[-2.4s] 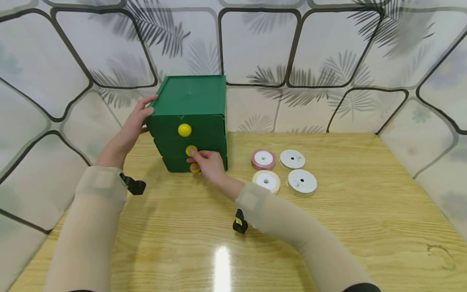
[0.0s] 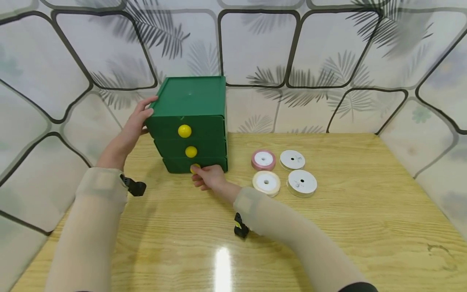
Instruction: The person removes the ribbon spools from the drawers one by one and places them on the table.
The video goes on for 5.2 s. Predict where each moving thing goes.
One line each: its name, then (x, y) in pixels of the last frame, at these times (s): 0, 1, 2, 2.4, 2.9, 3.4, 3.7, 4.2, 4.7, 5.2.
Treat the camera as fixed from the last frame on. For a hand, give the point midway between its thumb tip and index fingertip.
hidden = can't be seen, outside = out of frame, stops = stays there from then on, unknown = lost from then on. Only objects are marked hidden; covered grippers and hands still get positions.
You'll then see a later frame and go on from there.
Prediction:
green drawer with yellow knob: (195, 165) (193, 182) (192, 190) (191, 193) stops
right hand: (192, 172) (187, 199) (186, 210) (185, 215) (184, 218) (187, 221) (188, 218) (191, 187) (189, 180) (179, 181)

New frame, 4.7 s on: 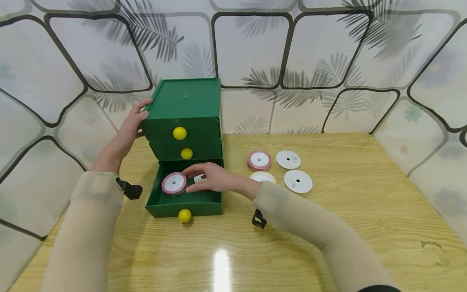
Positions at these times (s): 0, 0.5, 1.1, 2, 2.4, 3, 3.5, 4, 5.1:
bright pink ribbon spool: (174, 183) (174, 183) (173, 183) (174, 183) (179, 183) (195, 180) (216, 177) (246, 184) (269, 212)
right hand: (185, 182) (175, 183) (173, 184) (172, 184) (177, 185) (193, 182) (213, 179) (245, 186) (267, 211)

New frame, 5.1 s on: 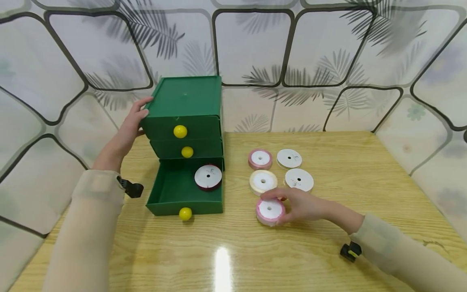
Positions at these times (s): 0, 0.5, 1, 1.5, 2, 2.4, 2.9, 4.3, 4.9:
red ribbon spool: (208, 177) (208, 177) (208, 177) (208, 177) (208, 177) (208, 177) (208, 177) (203, 179) (198, 182)
right hand: (268, 210) (268, 212) (267, 212) (267, 202) (256, 185) (242, 175) (219, 173) (202, 181) (196, 185)

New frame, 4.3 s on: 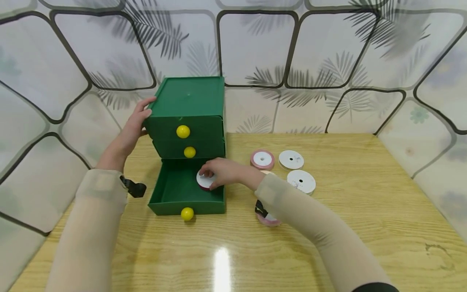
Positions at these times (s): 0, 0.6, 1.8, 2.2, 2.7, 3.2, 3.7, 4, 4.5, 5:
red ribbon spool: (208, 179) (202, 182) (203, 182) (201, 180) (201, 180) (207, 177) (230, 171) (246, 172) (272, 185) (296, 195)
right hand: (205, 181) (198, 185) (201, 182) (200, 180) (199, 180) (206, 178) (227, 172) (243, 173) (270, 185) (294, 195)

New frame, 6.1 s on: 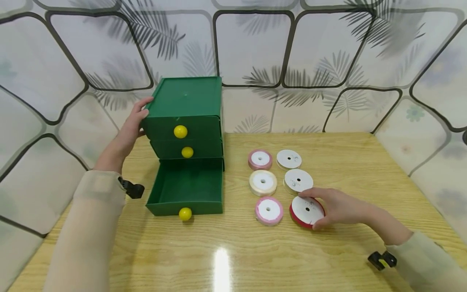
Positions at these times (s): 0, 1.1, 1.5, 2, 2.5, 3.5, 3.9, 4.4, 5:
right hand: (305, 211) (303, 201) (284, 196) (252, 204) (227, 215) (196, 224) (186, 223) (182, 220) (181, 216)

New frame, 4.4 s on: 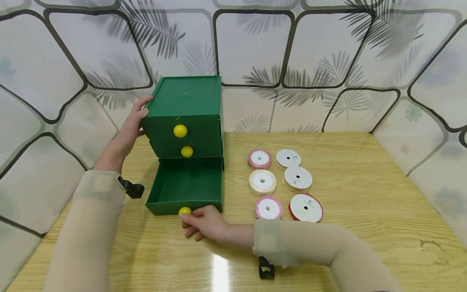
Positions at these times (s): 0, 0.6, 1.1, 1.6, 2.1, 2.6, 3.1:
green drawer with yellow knob: (186, 192) (186, 191) (190, 180) (191, 171) (192, 165) stops
right hand: (181, 220) (181, 215) (187, 194) (188, 180) (190, 173) (191, 172) (203, 169)

